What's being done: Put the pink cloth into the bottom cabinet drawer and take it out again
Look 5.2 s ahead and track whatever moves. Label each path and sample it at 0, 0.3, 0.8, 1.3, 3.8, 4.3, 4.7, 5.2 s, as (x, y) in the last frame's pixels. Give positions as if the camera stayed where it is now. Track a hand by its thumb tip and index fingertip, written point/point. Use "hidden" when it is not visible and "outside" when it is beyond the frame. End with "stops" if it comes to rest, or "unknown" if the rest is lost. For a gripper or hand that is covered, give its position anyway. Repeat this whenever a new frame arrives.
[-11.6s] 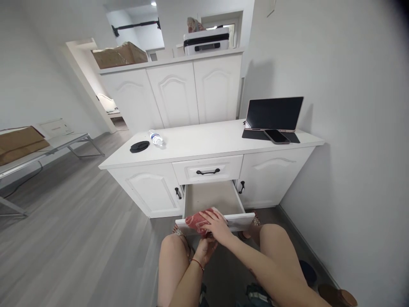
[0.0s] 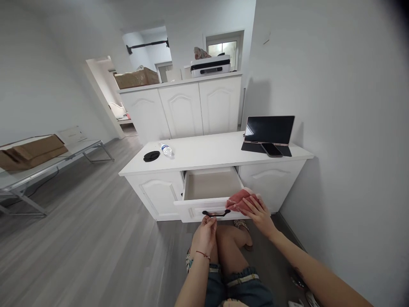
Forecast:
pink patterned cloth: (239, 201) (241, 209) (241, 220) (185, 221) hidden hidden (223, 248) (218, 255)
white drawer with black handle: (216, 211) (216, 210) (216, 210) (216, 210) (211, 177) stops
left hand: (213, 218)/(207, 218) (211, 218)/(207, 218) (207, 220)/(207, 216) (189, 228)/(186, 228) (211, 177)/(208, 178) (219, 210)/(228, 216) (201, 236)/(196, 231) (193, 247)/(193, 245)
right hand: (246, 212)/(238, 207) (251, 219)/(242, 215) (224, 228)/(218, 227) (185, 228)/(178, 222) unknown

